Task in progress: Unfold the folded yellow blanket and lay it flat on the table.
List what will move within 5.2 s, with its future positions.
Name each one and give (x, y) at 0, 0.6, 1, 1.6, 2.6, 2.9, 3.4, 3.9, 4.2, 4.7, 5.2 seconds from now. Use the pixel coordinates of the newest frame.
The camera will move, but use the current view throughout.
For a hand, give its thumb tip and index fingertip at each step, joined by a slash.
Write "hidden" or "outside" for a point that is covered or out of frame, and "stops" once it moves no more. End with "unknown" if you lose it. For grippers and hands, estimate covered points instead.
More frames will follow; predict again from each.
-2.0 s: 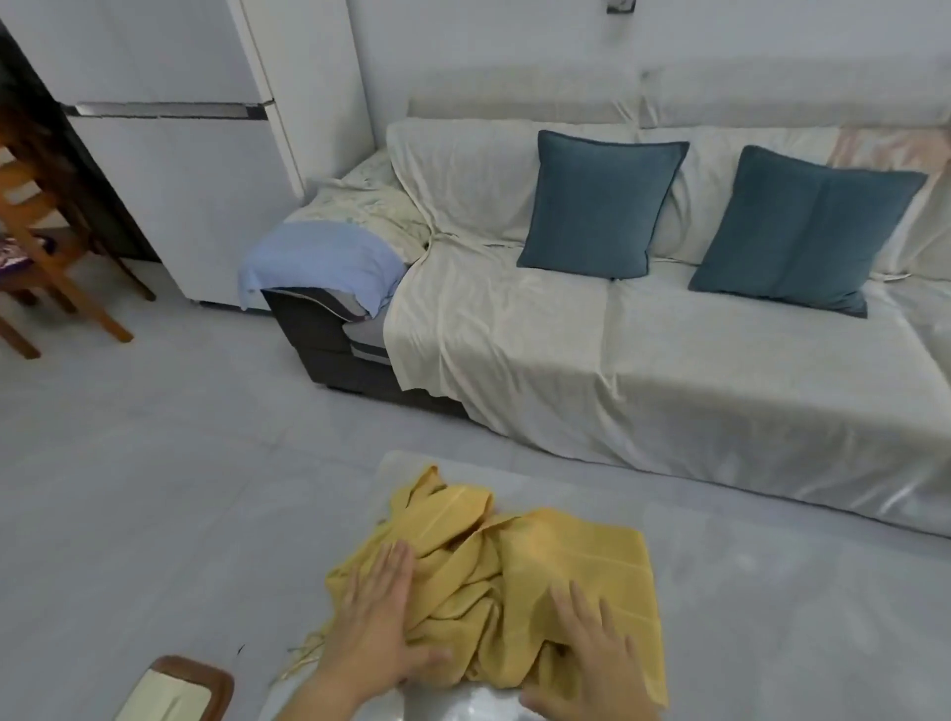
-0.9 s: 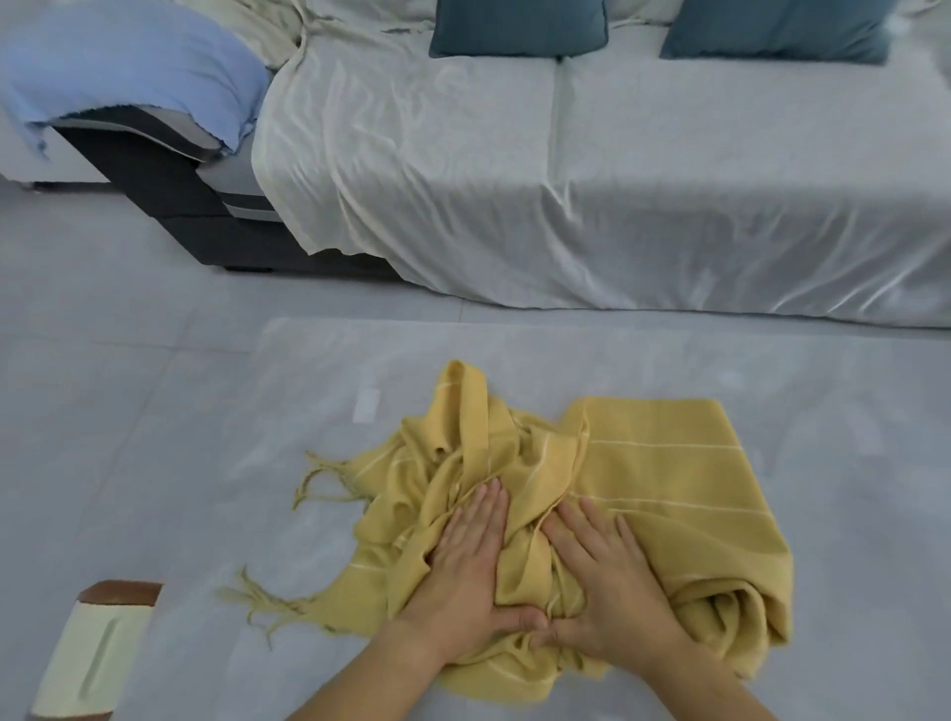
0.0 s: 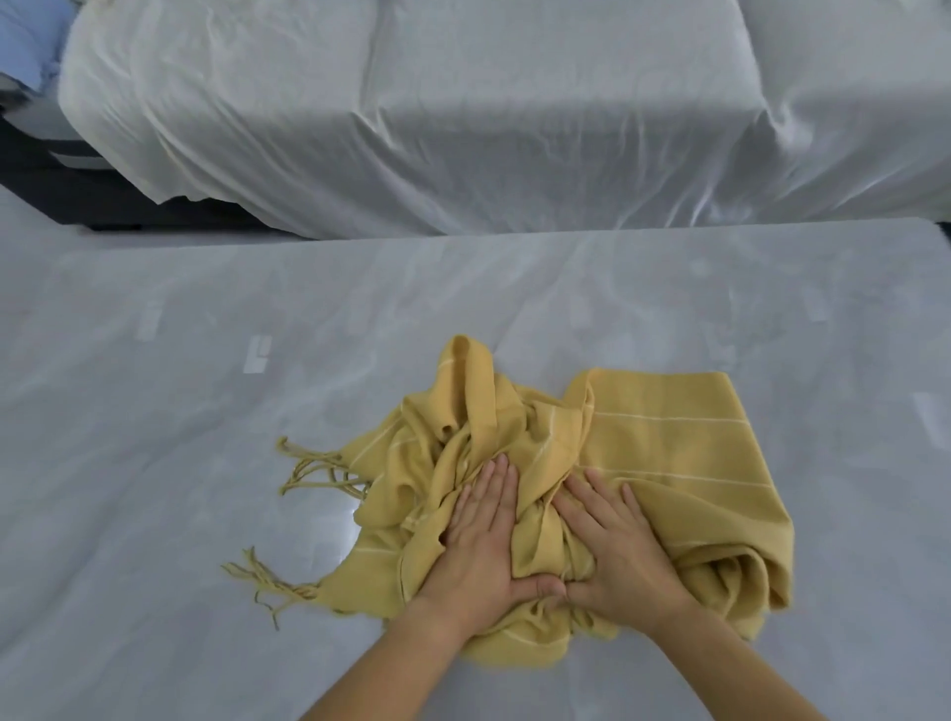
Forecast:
yellow fringed blanket with white stripes: (553, 494) (550, 494) (535, 506) (537, 506) (508, 499) (434, 501) (229, 555) (30, 602) outside outside outside
left hand: (573, 584)/(511, 460) (553, 552)/(503, 443) (472, 565)/(436, 455) (365, 516)/(366, 485) (366, 434)/(368, 451) (267, 377)/(280, 387) (86, 355)/(54, 361) outside outside outside outside
right hand: (534, 594)/(545, 484) (536, 580)/(544, 460) (518, 595)/(550, 459) (370, 600)/(419, 514) (360, 505)/(398, 435) (259, 444)/(331, 348) (134, 364)/(160, 373) outside outside outside outside

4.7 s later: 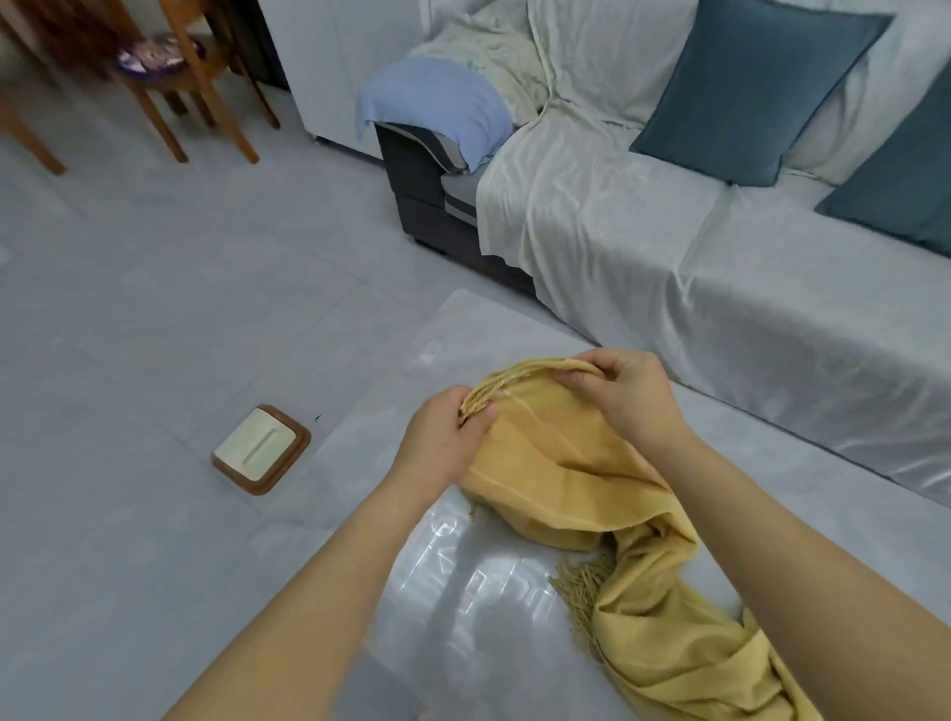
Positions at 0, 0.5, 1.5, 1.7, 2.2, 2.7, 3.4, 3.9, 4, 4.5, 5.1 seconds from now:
yellow fringed blanket with white stripes: (632, 550) (613, 539) (586, 502) (594, 497) (599, 467) (592, 458) (447, 432) (436, 424) (434, 431) (433, 463) (436, 461)
left hand: (499, 402)/(483, 418) (458, 375)/(440, 399) (491, 413)/(434, 362) (546, 424)/(490, 341) (511, 397)/(500, 403) (468, 462)/(444, 476) (315, 436)/(299, 456) (350, 424)/(321, 408) (359, 426)/(327, 407) (391, 497)/(366, 466) (383, 486)/(361, 451)
right hand: (555, 367)/(557, 370) (515, 371)/(524, 341) (525, 366)/(529, 363) (536, 323)/(541, 317) (618, 238)/(635, 254) (645, 186)/(664, 219) (478, 233)/(502, 251) (485, 276)/(512, 278) (478, 298)/(512, 285) (443, 399)/(460, 371) (435, 383)/(462, 355)

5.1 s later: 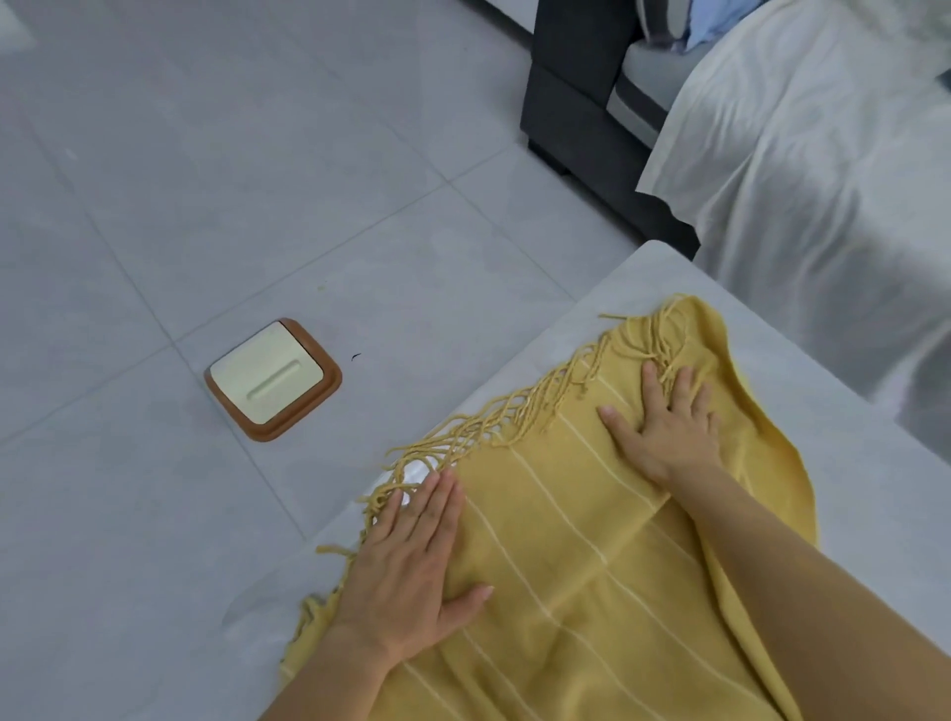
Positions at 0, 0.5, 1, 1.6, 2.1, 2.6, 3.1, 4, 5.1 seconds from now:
yellow fringed blanket with white stripes: (587, 557) (597, 493) (628, 514) (702, 535) (693, 542) (730, 544) (738, 527) (761, 546) (847, 654)
left hand: (487, 582)/(450, 490) (509, 572)/(462, 476) (579, 481)/(535, 410) (747, 404)/(761, 331) (741, 382)/(737, 316) (735, 373)/(725, 300) (731, 364)/(725, 323) (693, 466)/(677, 382) (362, 622)/(431, 572)
right hand: (601, 404)/(648, 362) (618, 368)/(643, 322) (623, 351)/(643, 307) (826, 518)/(901, 500) (839, 558)/(880, 565) outside (870, 441)/(907, 431) (792, 484)/(839, 451) outside

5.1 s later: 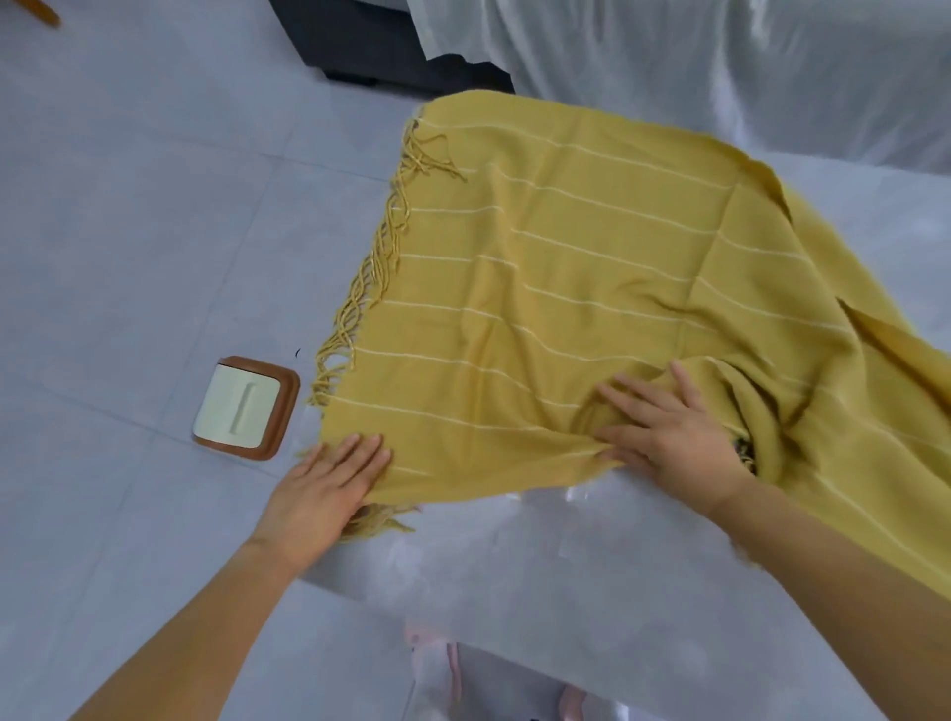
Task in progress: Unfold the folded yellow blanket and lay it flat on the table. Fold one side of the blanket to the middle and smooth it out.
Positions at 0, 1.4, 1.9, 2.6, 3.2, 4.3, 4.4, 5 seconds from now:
yellow fringed blanket with white stripes: (654, 327) (625, 283) (611, 363) (592, 395) (630, 409) (851, 434) (860, 432) outside
left hand: (348, 506)/(377, 451) (344, 343)/(363, 325) (246, 538)/(299, 521) (238, 615)/(276, 588) (389, 554)/(379, 491) outside outside outside
right hand: (602, 435)/(601, 430) (558, 358)/(559, 335) (547, 643)/(548, 591) (513, 684)/(514, 654) (506, 631)/(522, 557) outside outside outside

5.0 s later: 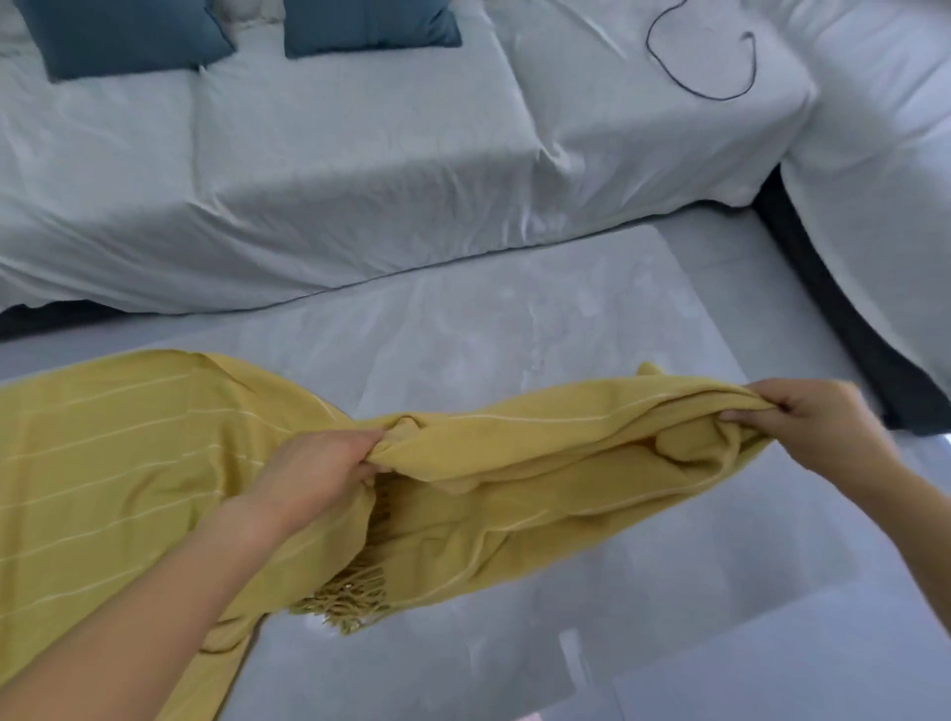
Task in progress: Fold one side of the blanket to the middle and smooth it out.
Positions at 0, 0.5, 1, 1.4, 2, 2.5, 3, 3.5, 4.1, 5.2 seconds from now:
yellow fringed blanket with white stripes: (334, 491) (293, 479) (311, 494) (341, 486) (387, 475) (381, 474) (340, 483) (359, 498) (369, 505) (362, 478)
left hand: (387, 459)/(400, 429) (396, 420)/(376, 389) (434, 545)/(404, 476) (506, 584)/(462, 513) (651, 627)/(603, 557) (529, 560)/(485, 496) (420, 476)/(376, 437) (454, 536)/(438, 518) (452, 566)/(423, 530) (374, 408)/(368, 399)
right hand: (716, 413)/(727, 420) (676, 355)/(691, 315) (501, 600)/(486, 495) (563, 594)/(511, 548) (804, 532)/(793, 537) (662, 548)/(592, 488) (448, 438)/(418, 386) (501, 487)/(500, 487) (531, 516)/(498, 504) (411, 406)/(413, 383)

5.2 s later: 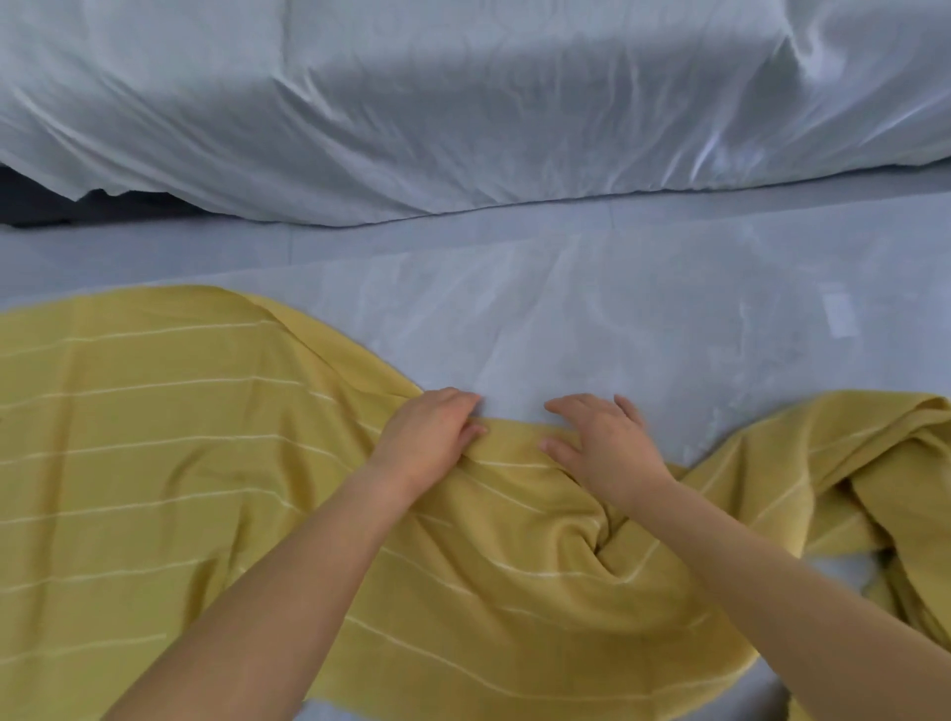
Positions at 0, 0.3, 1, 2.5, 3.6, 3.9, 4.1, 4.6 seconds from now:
yellow fringed blanket with white stripes: (461, 535) (461, 540) (495, 483) (503, 457) (342, 468) (332, 455) (335, 439) (300, 472)
left hand: (486, 423)/(477, 403) (491, 422)/(478, 414) (511, 320)/(496, 322) (512, 372)/(471, 314) (351, 561)/(368, 500) (353, 503)/(318, 451) (354, 486)/(310, 442) (418, 544)/(403, 489)
right hand: (541, 433)/(544, 393) (522, 438)/(533, 395) (685, 362)/(703, 370) (598, 367)/(594, 315) (614, 429)/(604, 412) (529, 380)/(534, 335) (521, 368)/(531, 312) (470, 512)/(447, 457)

